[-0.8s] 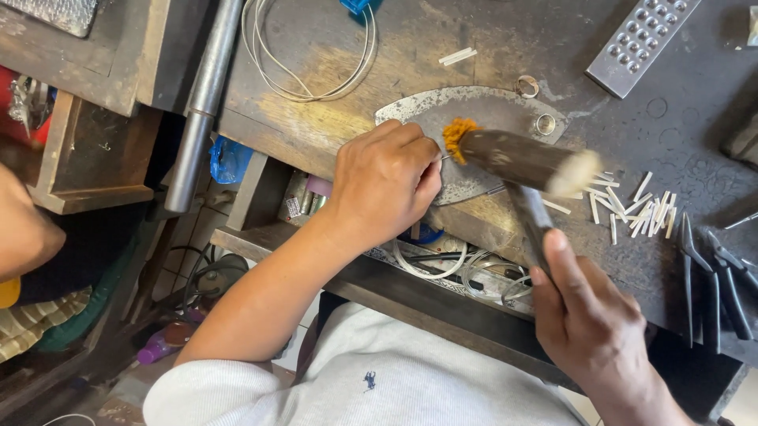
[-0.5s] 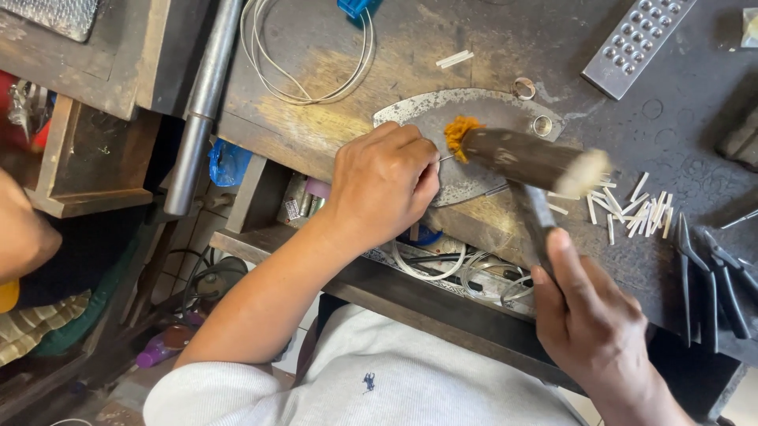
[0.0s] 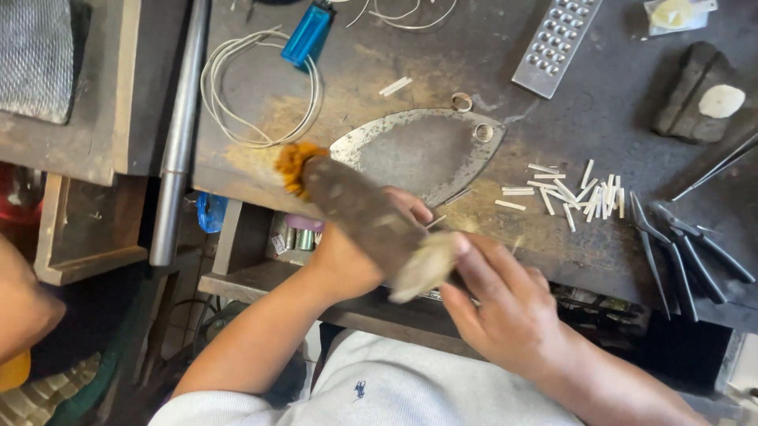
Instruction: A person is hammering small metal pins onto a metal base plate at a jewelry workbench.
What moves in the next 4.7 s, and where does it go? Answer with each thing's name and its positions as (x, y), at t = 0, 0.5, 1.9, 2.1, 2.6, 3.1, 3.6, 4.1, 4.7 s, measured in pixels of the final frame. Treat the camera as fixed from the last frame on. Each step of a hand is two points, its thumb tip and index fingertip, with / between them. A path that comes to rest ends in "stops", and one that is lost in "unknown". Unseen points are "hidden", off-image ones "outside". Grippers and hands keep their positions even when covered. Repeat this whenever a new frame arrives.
hammer with orange-padded tip: (371, 230) (324, 231) (460, 185) (473, 185) (471, 189) (469, 178) (502, 175) (492, 176) (462, 195)
small silver metal pin: (436, 221) (440, 213) hidden (397, 181) (395, 180) (394, 179) (406, 188) (402, 180) hidden
left hand: (426, 242)/(420, 225) (432, 228)/(415, 239) (388, 181)/(382, 190) (384, 179)/(373, 201) (382, 178)/(373, 200) (385, 181)/(376, 194) (402, 204)/(397, 211) (385, 188)/(387, 186) (366, 177)/(368, 175)
right hand: (445, 282)/(456, 239) (439, 248)/(429, 221) (498, 276)/(509, 238) (505, 276)/(527, 241) (498, 274)/(517, 240) (498, 270)/(514, 232) (520, 272)/(546, 234) (507, 272)/(536, 237) (492, 281)/(506, 246)

